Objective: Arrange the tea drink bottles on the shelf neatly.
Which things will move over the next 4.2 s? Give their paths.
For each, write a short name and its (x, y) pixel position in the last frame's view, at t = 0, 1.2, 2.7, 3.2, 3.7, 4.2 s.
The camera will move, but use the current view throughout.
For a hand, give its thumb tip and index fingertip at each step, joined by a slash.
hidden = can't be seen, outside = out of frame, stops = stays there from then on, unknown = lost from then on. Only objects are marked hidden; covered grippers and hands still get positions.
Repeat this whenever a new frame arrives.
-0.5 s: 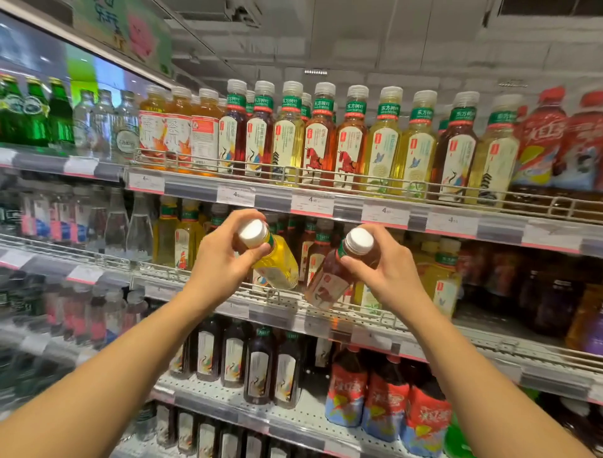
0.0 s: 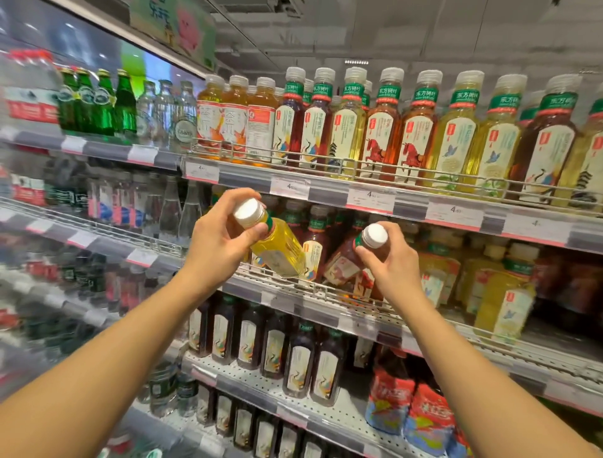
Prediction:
red tea bottle with white cap: (352, 257) (366, 270) (371, 256) stops
yellow tea bottle with white cap: (274, 242) (287, 252) (515, 297) (503, 284) (476, 287) (478, 290)
left hand: (266, 225)/(259, 198) (279, 225)/(272, 204) (429, 266)/(430, 236) (436, 249)/(424, 243) (436, 251)/(431, 247) (444, 245)/(435, 239)
right hand: (357, 249)/(372, 231) (344, 235)/(354, 237) (499, 296)/(526, 276) (484, 286)/(513, 269) (462, 285)/(490, 270) (505, 290)/(514, 277)

